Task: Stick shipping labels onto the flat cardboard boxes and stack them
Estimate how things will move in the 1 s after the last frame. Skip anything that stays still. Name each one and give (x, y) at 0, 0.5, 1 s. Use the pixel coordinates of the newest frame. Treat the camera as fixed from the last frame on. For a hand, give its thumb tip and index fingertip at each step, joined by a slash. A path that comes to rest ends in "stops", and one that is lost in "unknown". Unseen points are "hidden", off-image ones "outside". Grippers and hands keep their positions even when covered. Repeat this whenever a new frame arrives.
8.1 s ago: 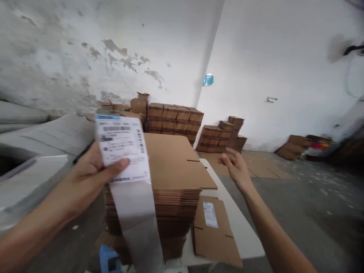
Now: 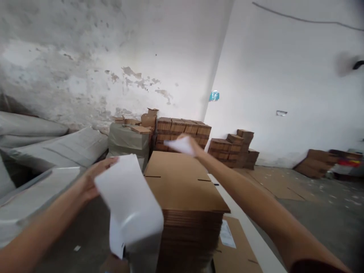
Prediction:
strip of shipping labels: hidden (144, 213) (159, 207)
white shipping label: (180, 145) (187, 166) (240, 252)
flat cardboard box: (182, 180) (196, 188) (245, 257)
right hand: (180, 133)/(181, 136) (219, 171)/(216, 177) (235, 180)/(236, 175)

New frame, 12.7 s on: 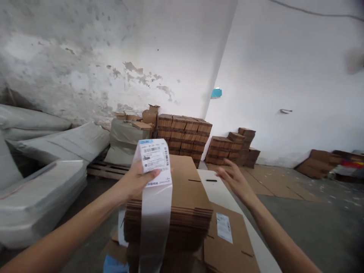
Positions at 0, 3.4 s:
strip of shipping labels: (155, 193) (148, 198)
left hand: (165, 169)/(168, 163) (154, 169)/(156, 161)
right hand: (219, 175)/(224, 165) (235, 191)/(237, 190)

